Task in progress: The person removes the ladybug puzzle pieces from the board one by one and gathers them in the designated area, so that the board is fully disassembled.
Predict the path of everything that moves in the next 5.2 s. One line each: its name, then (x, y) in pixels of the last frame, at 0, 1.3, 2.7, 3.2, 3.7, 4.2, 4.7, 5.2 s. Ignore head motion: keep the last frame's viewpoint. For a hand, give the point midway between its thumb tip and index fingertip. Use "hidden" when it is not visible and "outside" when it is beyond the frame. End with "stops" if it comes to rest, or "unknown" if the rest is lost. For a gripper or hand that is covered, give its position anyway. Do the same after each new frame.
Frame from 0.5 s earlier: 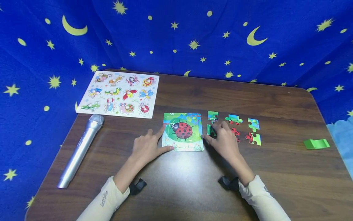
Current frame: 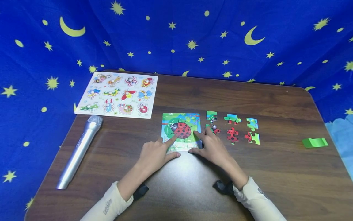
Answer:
light green and white corner puzzle piece: (194, 144) (193, 143) (195, 145) (202, 146) (231, 152) (252, 156) (254, 155) hidden
right hand: (190, 141) (190, 141) (193, 144) (200, 146) (229, 152) (250, 157) (250, 155) (221, 150)

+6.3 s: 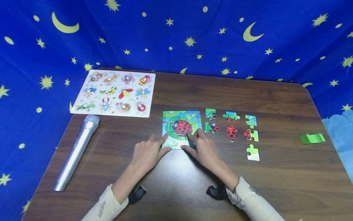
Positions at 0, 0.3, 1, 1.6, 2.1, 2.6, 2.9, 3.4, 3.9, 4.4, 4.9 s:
green and white edge puzzle piece with side tabs: (181, 143) (181, 143) (183, 142) (198, 145) (224, 146) (233, 148) stops
right hand: (184, 140) (183, 140) (185, 142) (200, 145) (226, 146) (235, 149) (235, 149) (224, 145) (189, 143) (169, 139) (169, 138)

